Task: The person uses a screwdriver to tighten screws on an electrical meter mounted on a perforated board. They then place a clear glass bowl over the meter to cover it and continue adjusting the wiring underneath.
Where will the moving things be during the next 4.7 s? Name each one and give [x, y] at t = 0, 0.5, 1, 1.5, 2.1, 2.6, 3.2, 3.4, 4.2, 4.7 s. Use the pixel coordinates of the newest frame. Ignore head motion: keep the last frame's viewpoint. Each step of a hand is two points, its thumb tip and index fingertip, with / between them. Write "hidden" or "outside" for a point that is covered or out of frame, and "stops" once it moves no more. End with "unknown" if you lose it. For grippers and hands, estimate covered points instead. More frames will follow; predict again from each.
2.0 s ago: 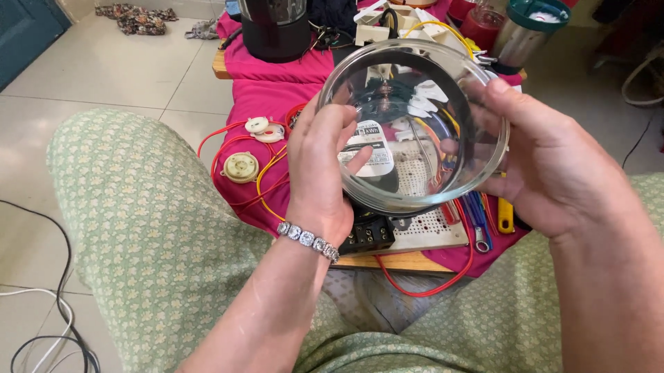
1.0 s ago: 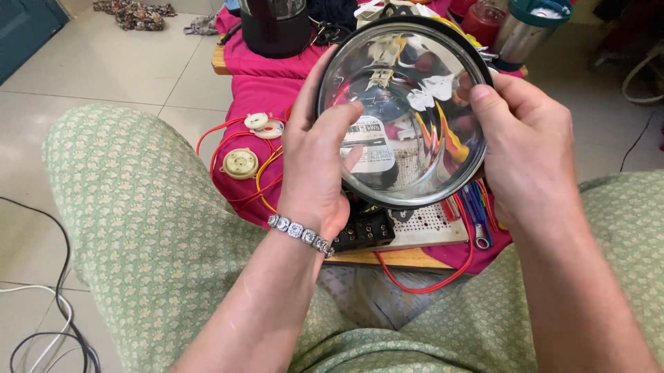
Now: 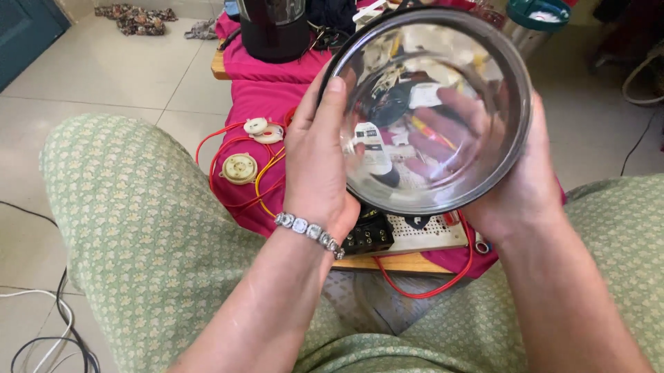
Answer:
clear glass meter cover: [428, 109] [431, 86] [460, 69] [502, 65] [477, 78] [453, 88] [415, 107] [416, 121] [357, 132] [357, 143]
black retaining ring: [423, 111] [429, 91] [458, 73] [456, 71] [432, 88] [415, 100] [405, 123] [406, 137] [353, 162] [354, 168]
left hand: [335, 86]/[340, 66] [319, 59]/[338, 35] [346, 66]/[317, 43] [498, 86]/[420, 28] [418, 109]/[421, 84] [376, 63]/[389, 63] [309, 78]/[331, 100] [325, 83]/[343, 102] [284, 126]/[294, 119] [291, 129]/[306, 124]
right hand: [519, 84]/[444, 93] [556, 69]/[416, 95] [583, 74]/[455, 65] [514, 91]/[526, 38] [476, 118]/[549, 49] [419, 133]/[515, 49] [536, 61]/[454, 46] [500, 87]/[463, 85] [409, 119]/[408, 130] [412, 121]/[399, 140]

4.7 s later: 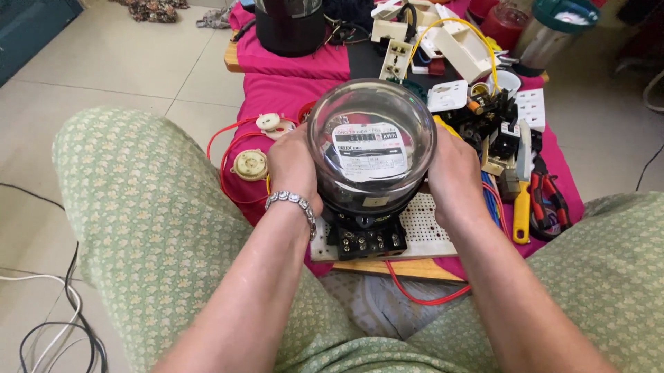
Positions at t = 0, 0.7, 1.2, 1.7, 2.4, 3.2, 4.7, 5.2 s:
clear glass meter cover: [371, 142] [369, 156] stops
left hand: [304, 126]/[319, 120] [307, 152]/[319, 147] [308, 153]/[318, 148] [307, 154]/[318, 148] [311, 158]/[318, 146] [305, 132]/[325, 134] [299, 141]/[329, 134] [263, 150]/[294, 134]
right hand: [431, 122]/[416, 140] [425, 121]/[425, 160] [427, 121]/[427, 160] [429, 120]/[428, 156] [427, 126]/[423, 154] [425, 137]/[413, 166] [432, 123]/[409, 146] [457, 139]/[421, 133]

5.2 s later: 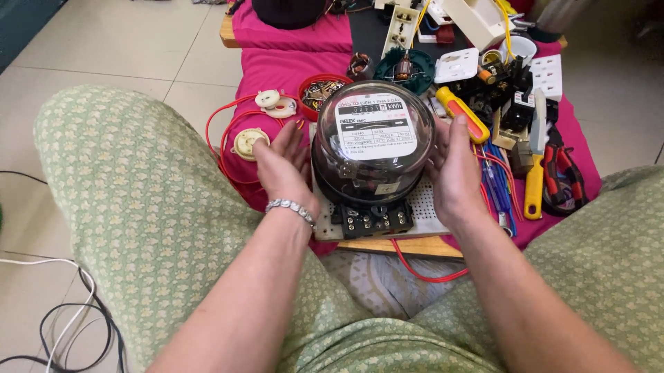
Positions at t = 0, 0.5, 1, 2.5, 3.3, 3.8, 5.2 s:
left hand: [258, 132]/[292, 115] [292, 122]/[309, 117] [308, 132]/[318, 137] [296, 138]/[313, 133] [293, 131]/[308, 129] [295, 130]/[312, 128] [307, 104]/[315, 113]
right hand: [463, 113]/[425, 109] [458, 111]/[417, 117] [454, 132]/[453, 131] [491, 152]/[500, 139] [423, 124]/[429, 110] [417, 125]/[421, 108] [422, 122]/[408, 133]

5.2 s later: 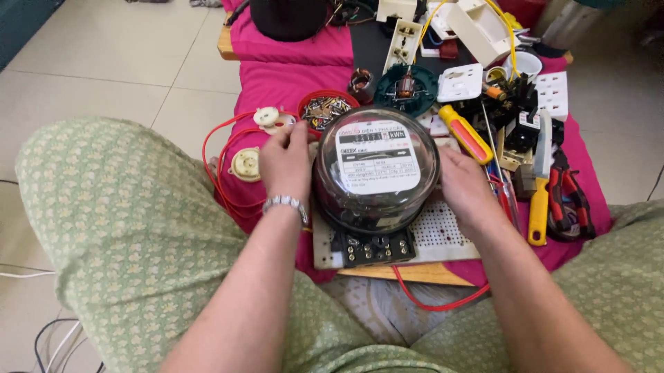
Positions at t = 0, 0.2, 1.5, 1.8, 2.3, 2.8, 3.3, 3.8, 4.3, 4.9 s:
small metal screw: hidden hidden [284, 112] hidden hidden hidden hidden [382, 238] stops
left hand: [306, 126]/[315, 133] [313, 110]/[314, 107] [292, 123]/[293, 127] [311, 195]/[309, 186] [376, 243]/[372, 234] [377, 251]/[376, 244] [372, 245]/[382, 241] [349, 253]/[358, 246] [362, 265]/[369, 248] [365, 262]/[370, 246]
right hand: [427, 145]/[412, 156] [428, 149]/[413, 159] [428, 145]/[418, 158] [432, 157]/[422, 161] [434, 208]/[429, 208] [425, 219]/[421, 223] [414, 235]/[411, 238] [394, 253]/[389, 240] [385, 254]/[381, 242] [381, 250]/[386, 236]

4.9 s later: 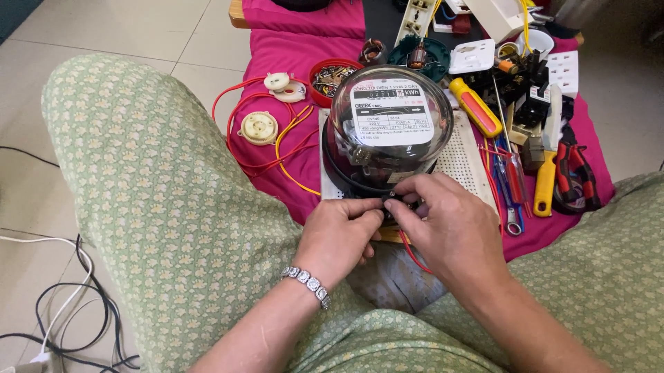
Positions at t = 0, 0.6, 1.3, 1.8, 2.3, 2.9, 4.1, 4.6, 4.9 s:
right hand: [392, 208]/[397, 195] [404, 201]/[401, 198] [393, 205]/[397, 196] [391, 204]/[397, 199] [390, 203]/[399, 205] [388, 202]/[399, 206] [387, 198]/[402, 203] [387, 198]/[395, 199] [382, 200]/[403, 204]

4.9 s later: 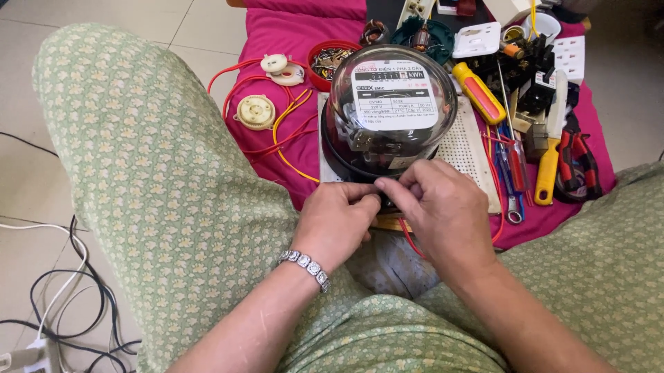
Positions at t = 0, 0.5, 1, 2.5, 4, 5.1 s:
left hand: [370, 204]/[375, 193] [372, 203]/[376, 193] [372, 203]/[378, 193] [373, 190]/[381, 201] stops
right hand: [382, 186]/[403, 190] [391, 187]/[397, 183] stops

